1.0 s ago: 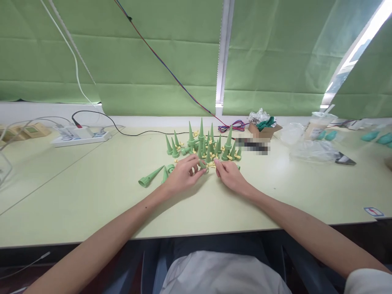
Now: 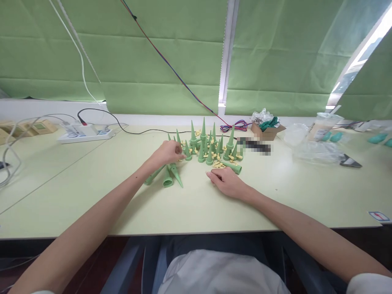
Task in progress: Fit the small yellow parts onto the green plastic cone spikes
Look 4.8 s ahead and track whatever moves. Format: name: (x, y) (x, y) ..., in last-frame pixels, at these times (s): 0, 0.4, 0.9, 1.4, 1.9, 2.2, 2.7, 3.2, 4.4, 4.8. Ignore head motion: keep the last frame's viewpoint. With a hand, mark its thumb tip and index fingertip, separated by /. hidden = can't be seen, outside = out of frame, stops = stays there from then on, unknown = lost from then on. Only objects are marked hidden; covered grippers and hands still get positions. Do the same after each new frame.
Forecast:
green plastic cone spike: (176, 173) (174, 176) (205, 180) (211, 180) stops
small yellow plastic valve: hidden hidden hidden hidden hidden hidden (219, 165) (216, 161) (213, 164) (211, 168)
left hand: (185, 158)/(181, 156) (178, 168)/(175, 169) (212, 161)/(210, 166) (214, 164)/(209, 167) (214, 164)/(206, 172) (215, 164)/(208, 173) (214, 164)/(207, 174) (214, 164)/(208, 174) (212, 161)/(212, 171) (210, 163)/(211, 172)
right hand: (208, 173)/(220, 182) (208, 174)/(220, 182) (207, 175)/(209, 162) (207, 174)/(209, 162) (221, 162)/(218, 159) (224, 168)/(219, 163) (224, 168)/(219, 166) (215, 165)/(215, 163) (215, 164)/(216, 161) (213, 166)/(214, 165)

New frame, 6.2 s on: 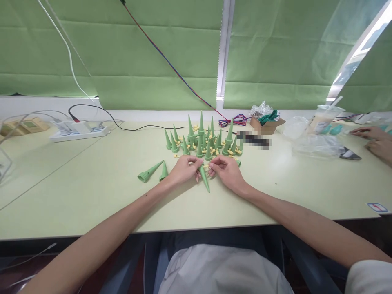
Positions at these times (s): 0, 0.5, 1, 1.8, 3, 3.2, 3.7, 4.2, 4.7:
green plastic cone spike: (204, 176) (204, 176) (206, 176) (207, 162) (208, 158) (209, 163) (211, 170) (210, 161) (209, 162)
small yellow plastic valve: (207, 168) (207, 166) (209, 165) (212, 161) (213, 159) (213, 160) (215, 164) (217, 162) hidden
left hand: (208, 160)/(202, 170) (210, 159)/(205, 169) (213, 160)/(208, 168) (209, 156)/(206, 168) (208, 152)/(201, 171) (211, 156)/(207, 172) (213, 163)/(202, 170) (214, 165)/(207, 159) (210, 155)/(208, 173)
right hand: (208, 163)/(211, 167) (209, 163)/(212, 172) (210, 160)/(218, 174) (214, 159)/(217, 169) (215, 156)/(217, 165) (215, 156)/(217, 165) (215, 157)/(222, 169) (219, 154)/(222, 167) (216, 157)/(219, 167)

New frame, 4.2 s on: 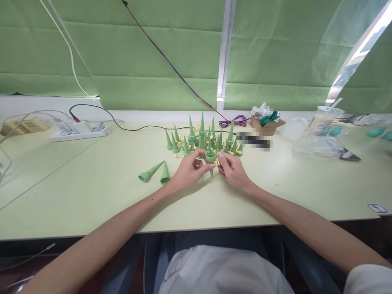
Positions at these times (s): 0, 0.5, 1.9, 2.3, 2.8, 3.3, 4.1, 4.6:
green plastic cone spike: (211, 162) (210, 163) (212, 161) (213, 169) (213, 170) (213, 170) (204, 176) (203, 176)
small yellow plastic valve: (217, 163) hidden (217, 160) (216, 165) (215, 164) (215, 164) (209, 172) (208, 171)
left hand: (215, 166)/(208, 159) (211, 156)/(209, 173) (211, 156)/(209, 156) (214, 163)/(209, 161) (215, 164)/(210, 162) (214, 164)/(210, 163) (208, 166)/(205, 166) (177, 158)/(182, 158)
right hand: (220, 154)/(223, 168) (217, 158)/(219, 168) (218, 155)/(224, 166) (217, 158)/(223, 169) (216, 157)/(222, 170) (216, 157)/(222, 169) (221, 161)/(214, 158) (223, 163)/(215, 159)

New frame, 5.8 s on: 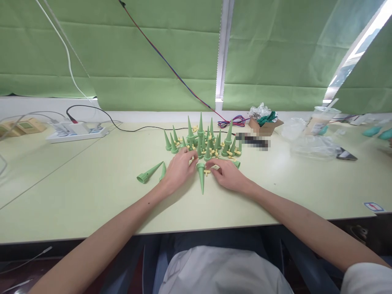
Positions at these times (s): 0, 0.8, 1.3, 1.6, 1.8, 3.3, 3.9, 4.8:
green plastic cone spike: (202, 176) (202, 176) (202, 176) (202, 177) (203, 176) (207, 171) (207, 169) (206, 167)
small yellow plastic valve: (207, 172) (207, 172) (207, 172) (208, 173) (209, 170) (210, 165) stops
left hand: (195, 160)/(197, 162) (210, 161)/(209, 165) (206, 161)/(203, 164) (208, 167)/(203, 170) (209, 165)/(203, 167) (209, 161)/(203, 164) (213, 168)/(208, 159) (212, 166)/(208, 157)
right hand: (213, 169)/(206, 168) (209, 164)/(207, 166) (213, 159)/(212, 163) (213, 158)/(212, 163) (214, 157)/(213, 163) (213, 159)/(212, 164) (214, 155)/(222, 169) (214, 156)/(219, 170)

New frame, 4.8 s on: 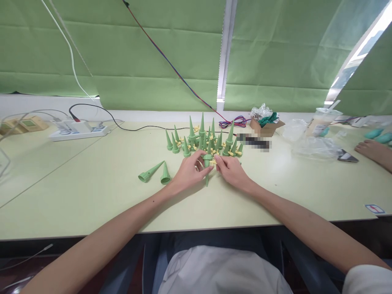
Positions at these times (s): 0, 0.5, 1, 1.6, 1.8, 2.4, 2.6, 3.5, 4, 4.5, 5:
right hand: (215, 156)/(220, 170) (214, 159)/(217, 167) (213, 159)/(214, 160) (215, 156)/(220, 170) (213, 159)/(214, 162) (215, 159)/(221, 169) (215, 157)/(221, 169) (215, 158)/(220, 167) (214, 160)/(217, 167) stops

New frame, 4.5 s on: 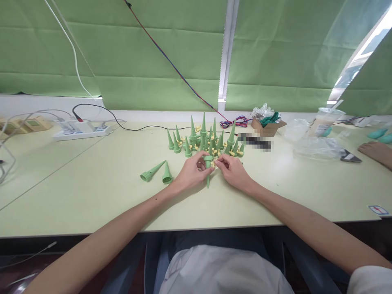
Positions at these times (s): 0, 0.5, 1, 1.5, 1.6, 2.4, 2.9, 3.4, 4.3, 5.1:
green plastic cone spike: (208, 167) (209, 167) (210, 163) (209, 163) (209, 164) (210, 167) (208, 161) (181, 148) (184, 151) (184, 151)
green plastic cone spike: (151, 173) (151, 173) (151, 173) (151, 173) (151, 173) (151, 173) (151, 173) (151, 173) (150, 173) (180, 156)
small yellow plastic valve: (213, 164) (213, 163) (216, 161) (216, 163) (215, 164) (213, 167) (212, 163) (185, 154) (186, 153) hidden
left hand: (215, 167)/(211, 158) (216, 165)/(211, 155) (213, 167)/(214, 159) (213, 165)/(216, 162) (214, 166)/(216, 164) (214, 168)/(215, 169) (209, 164)/(208, 166) (186, 153)/(177, 157) (171, 161)/(159, 163) (182, 154)/(180, 151)
right hand: (216, 161)/(217, 167) (216, 160)/(218, 166) (218, 156)/(225, 167) (217, 157)/(225, 168) (217, 157)/(224, 169) (215, 161)/(220, 172) (216, 157)/(219, 173) (212, 162)/(217, 177) (209, 166)/(216, 180) (224, 157)/(220, 156)

